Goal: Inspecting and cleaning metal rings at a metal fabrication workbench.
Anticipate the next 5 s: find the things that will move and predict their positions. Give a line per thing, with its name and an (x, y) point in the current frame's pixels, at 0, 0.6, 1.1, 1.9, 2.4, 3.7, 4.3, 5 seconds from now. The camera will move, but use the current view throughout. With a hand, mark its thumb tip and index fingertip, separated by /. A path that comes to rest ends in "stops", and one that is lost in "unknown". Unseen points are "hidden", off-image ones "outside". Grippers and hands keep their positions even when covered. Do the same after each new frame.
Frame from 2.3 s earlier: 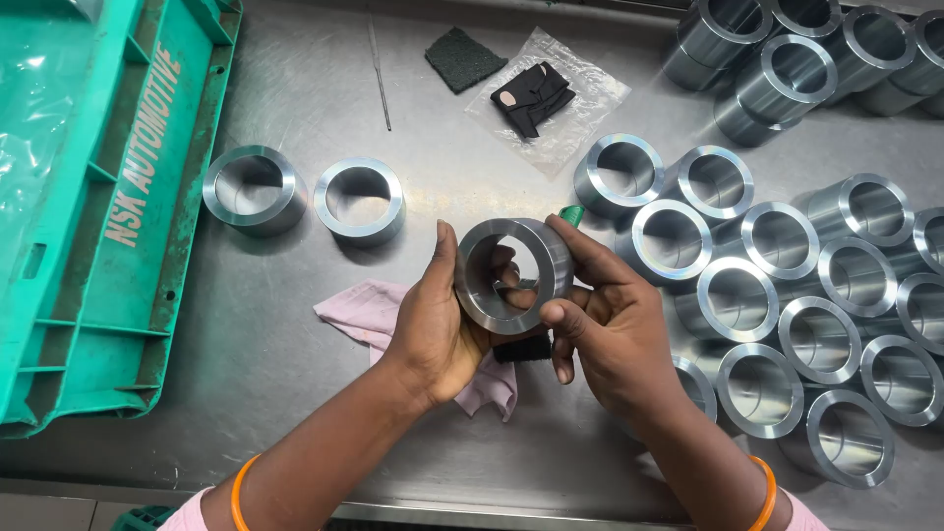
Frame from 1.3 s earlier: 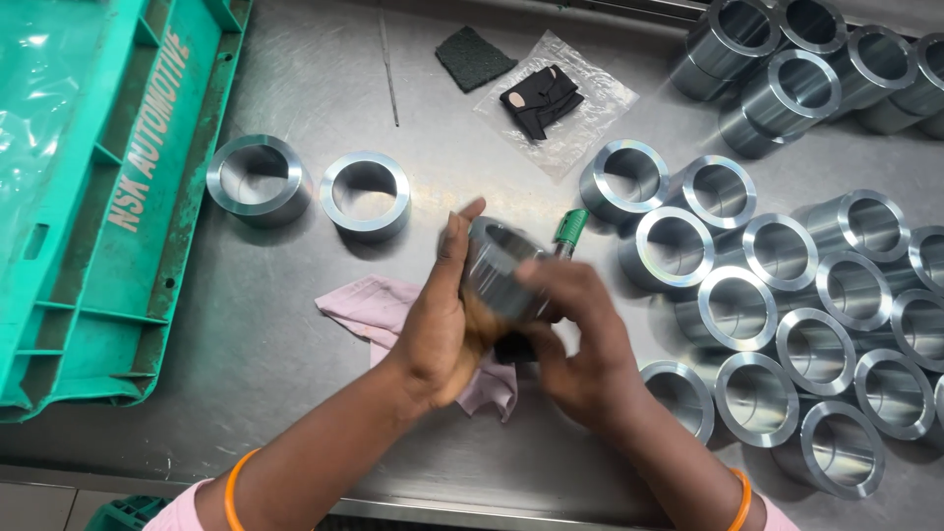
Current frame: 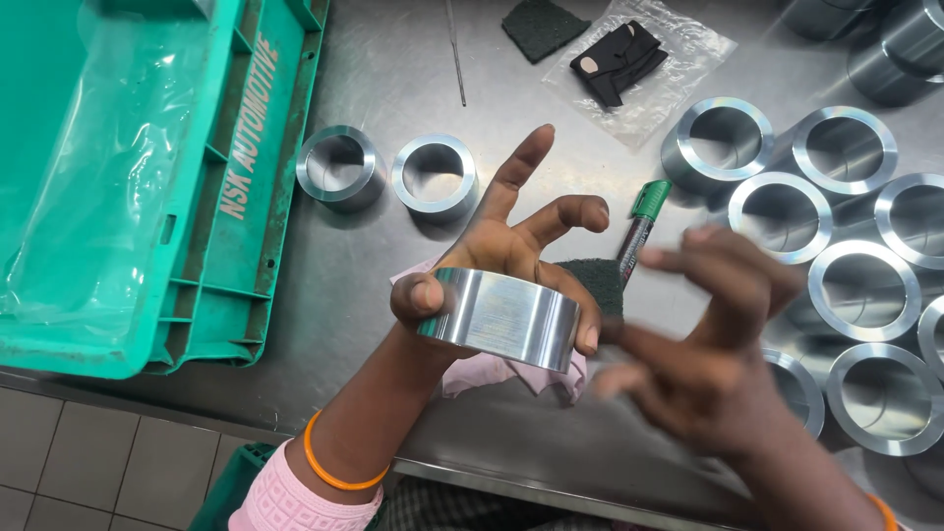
shiny steel ring: (499, 317) (533, 223) (495, 171) stops
shiny steel ring: (776, 220) (792, 231) (741, 257) (684, 255) (638, 230) (532, 300) (547, 296) (681, 294)
dark green scouring pad: (593, 292) (593, 292) (593, 292) (593, 292) (593, 292) (593, 292) (630, 314) (677, 342)
left hand: (421, 296)/(548, 130) (576, 262)/(589, 179) (523, 170)/(544, 126) (671, 339)/(669, 290) (656, 318)/(649, 240) (589, 327)/(582, 280) (586, 319)/(584, 277) (672, 342)/(689, 318)
right hand: (581, 383)/(605, 329) (705, 237)/(742, 162) (731, 278)/(733, 186) (657, 264)/(644, 245) (636, 280)/(618, 316) (613, 213)/(557, 147) (640, 281)/(602, 252) (644, 280)/(664, 208)

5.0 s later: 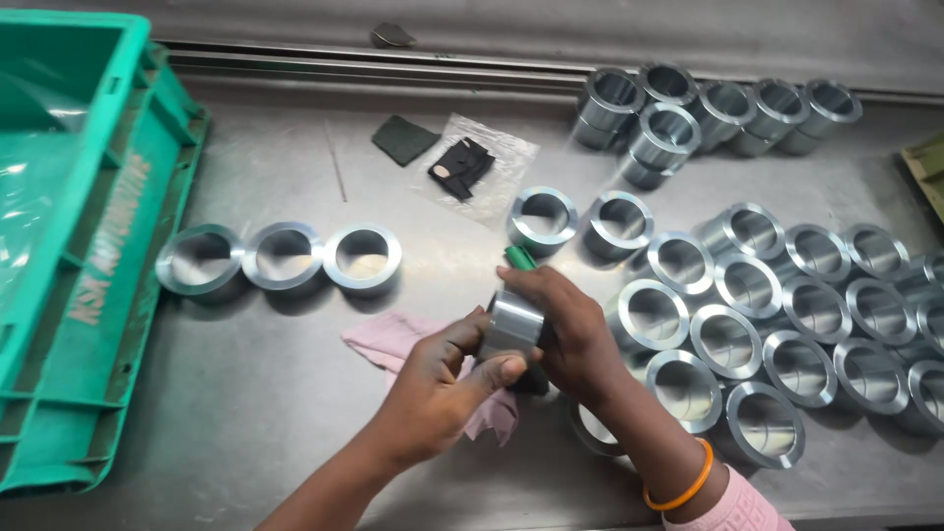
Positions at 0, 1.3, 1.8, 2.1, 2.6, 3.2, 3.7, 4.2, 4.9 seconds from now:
shiny steel ring: (512, 329) (446, 285) (439, 306) (460, 324) (492, 351) (499, 353) (506, 355) (497, 368) (426, 287)
pink cloth: (420, 369) (420, 369) (445, 341) (440, 380) (525, 334) (481, 387) (559, 317) (557, 335) (457, 373)
left hand: (521, 374)/(534, 355) (408, 285)/(469, 263) (319, 284)/(487, 281) (397, 304)/(491, 337) (510, 398)/(517, 353) (510, 400)/(505, 344) (509, 404)/(494, 374) (499, 394)/(472, 370) (445, 319)/(419, 295)
right hand: (501, 333)/(504, 275) (487, 354)/(483, 322) (452, 339)/(457, 250) (427, 290)/(432, 235) (495, 257)/(465, 281) (493, 261)/(471, 237) (510, 239)/(482, 208) (508, 281)/(470, 256) (478, 330)/(468, 275)

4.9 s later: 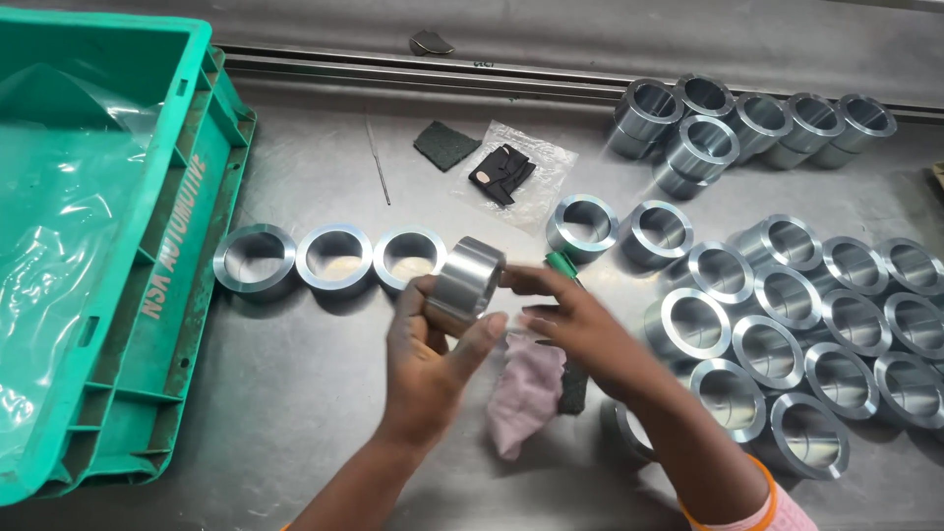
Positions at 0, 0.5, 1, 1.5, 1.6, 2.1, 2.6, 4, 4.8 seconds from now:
shiny steel ring: (465, 285) (526, 322) (531, 323) (511, 314) (498, 307) (513, 313) (473, 294) (431, 315) (359, 319)
shiny steel ring: (583, 227) (583, 227) (583, 227) (583, 227) (583, 227) (583, 227) (583, 227) (590, 231) (541, 305)
left hand: (488, 317)/(461, 292) (535, 362)/(527, 315) (548, 368)/(533, 330) (528, 351)/(520, 331) (476, 299)/(497, 303) (501, 305)/(521, 303) (426, 280)/(460, 280) (474, 338)/(466, 293) (538, 352)/(543, 325)
right hand: (515, 328)/(503, 274) (527, 302)/(527, 264) (520, 323)/(508, 300) (521, 311)/(517, 264) (519, 317)/(505, 273) (542, 269)/(517, 301) (502, 327)/(500, 261) (590, 267)/(562, 221) (537, 290)/(526, 254)

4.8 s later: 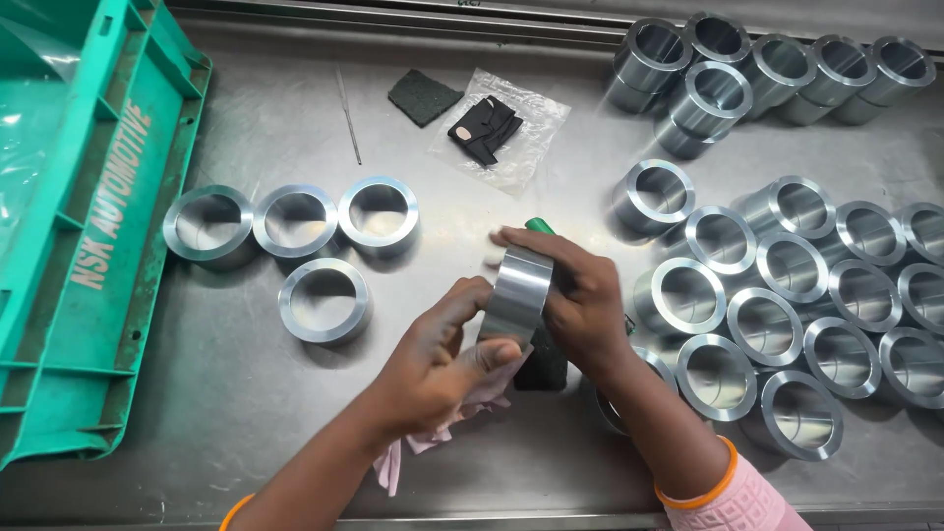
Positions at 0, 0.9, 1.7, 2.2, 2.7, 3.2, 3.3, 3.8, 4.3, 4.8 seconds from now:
shiny steel ring: (518, 296) (512, 283) (497, 286) (486, 324) (487, 342) (466, 351) (462, 353) (479, 360) (489, 356) (500, 345)
dark green scouring pad: (541, 364) (541, 364) (541, 364) (541, 364) (541, 364) (541, 364) (541, 364) (556, 333) (570, 303) hidden
left hand: (513, 351)/(523, 316) (526, 369)/(521, 320) (519, 357)/(517, 308) (523, 368)/(519, 333) (519, 377)/(517, 343) (501, 374)/(506, 344) (496, 374)/(501, 351) (513, 387)/(509, 352) (521, 389)/(509, 337) (521, 370)/(510, 335)
right hand: (519, 274)/(506, 232) (497, 296)/(491, 263) (504, 291)/(494, 248) (541, 319)/(522, 287) (529, 308)/(518, 274) (528, 291)/(529, 263) (523, 307)/(520, 264) (545, 287)/(528, 243) (550, 201)/(530, 210) (454, 237)/(429, 247)

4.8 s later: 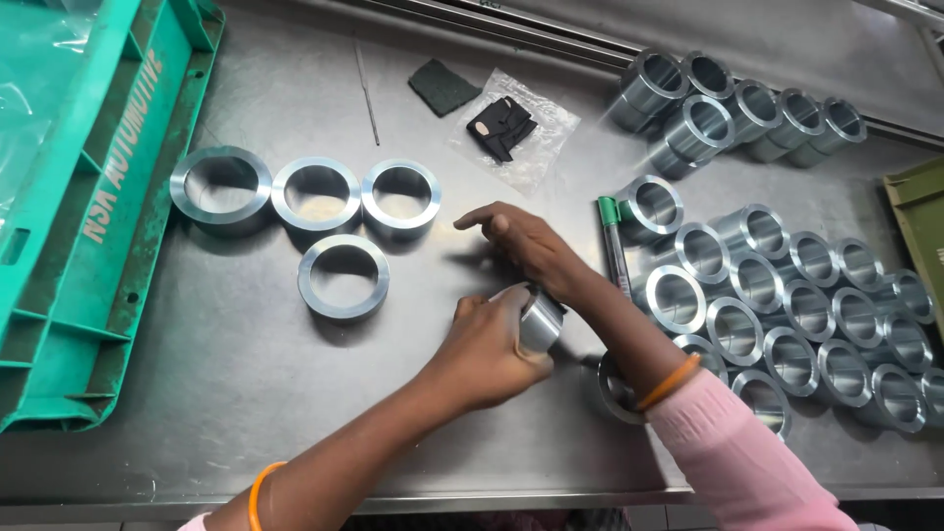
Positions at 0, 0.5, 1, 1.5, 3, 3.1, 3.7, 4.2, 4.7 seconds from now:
shiny steel ring: (538, 323) (531, 327) (533, 318) (536, 308) (530, 347) (527, 346) (540, 328) (524, 323) (524, 308)
dark green scouring pad: hidden hidden hidden (578, 280) hidden hidden hidden (552, 303) hidden
left hand: (539, 354)/(527, 322) (541, 359)/(533, 327) (534, 366)/(530, 336) (566, 351)/(549, 302) (529, 384)/(538, 318) (525, 380)/(534, 333) (548, 380)/(552, 328) (526, 367)/(546, 312) (536, 368)/(543, 305)
right hand: (495, 221)/(458, 231) (483, 239)/(451, 236) (453, 273)/(434, 253) (551, 175)/(516, 201) (501, 228)/(485, 281) (456, 285)/(482, 290) (503, 202)/(490, 249) (487, 212)/(490, 260) (501, 262)/(526, 253)

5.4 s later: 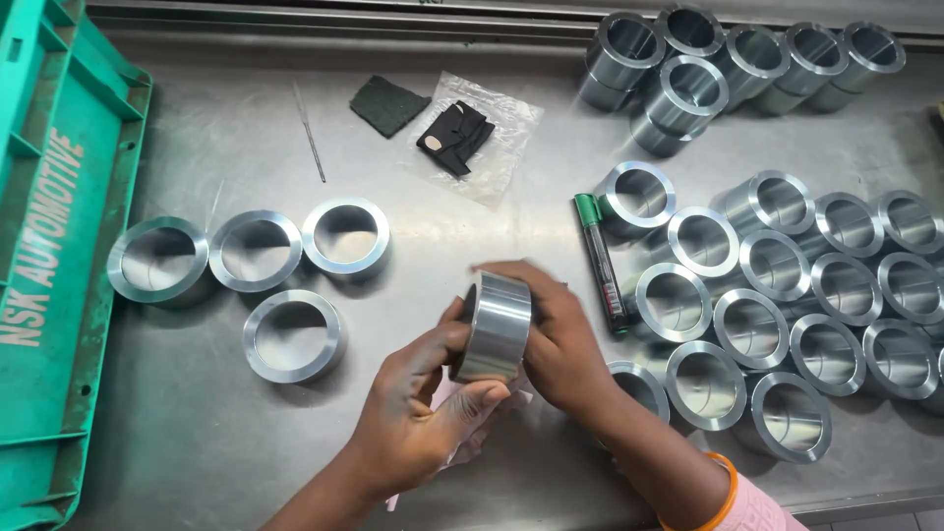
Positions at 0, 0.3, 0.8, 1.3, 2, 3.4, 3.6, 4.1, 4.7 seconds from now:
shiny steel ring: (494, 327) (499, 328) (506, 332) (456, 300) (452, 295) (428, 351) (405, 367) (371, 338) (317, 355)
shiny steel ring: (636, 199) (636, 199) (636, 199) (636, 199) (636, 199) (636, 199) (636, 199) (641, 207) (493, 347)
left hand: (495, 386)/(504, 351) (503, 387)/(507, 344) (516, 397)/(506, 365) (384, 291)/(428, 290) (390, 283)/(434, 291) (345, 270)/(458, 251) (346, 342)/(391, 225) (434, 341)/(411, 274) (437, 329)/(453, 306)
right hand: (515, 311)/(490, 267) (502, 318)/(490, 271) (487, 339)/(466, 328) (492, 303)/(461, 284) (465, 346)/(464, 267) (437, 409)/(416, 308) (454, 523)/(394, 423) (598, 235)/(589, 185) (515, 357)/(488, 274)

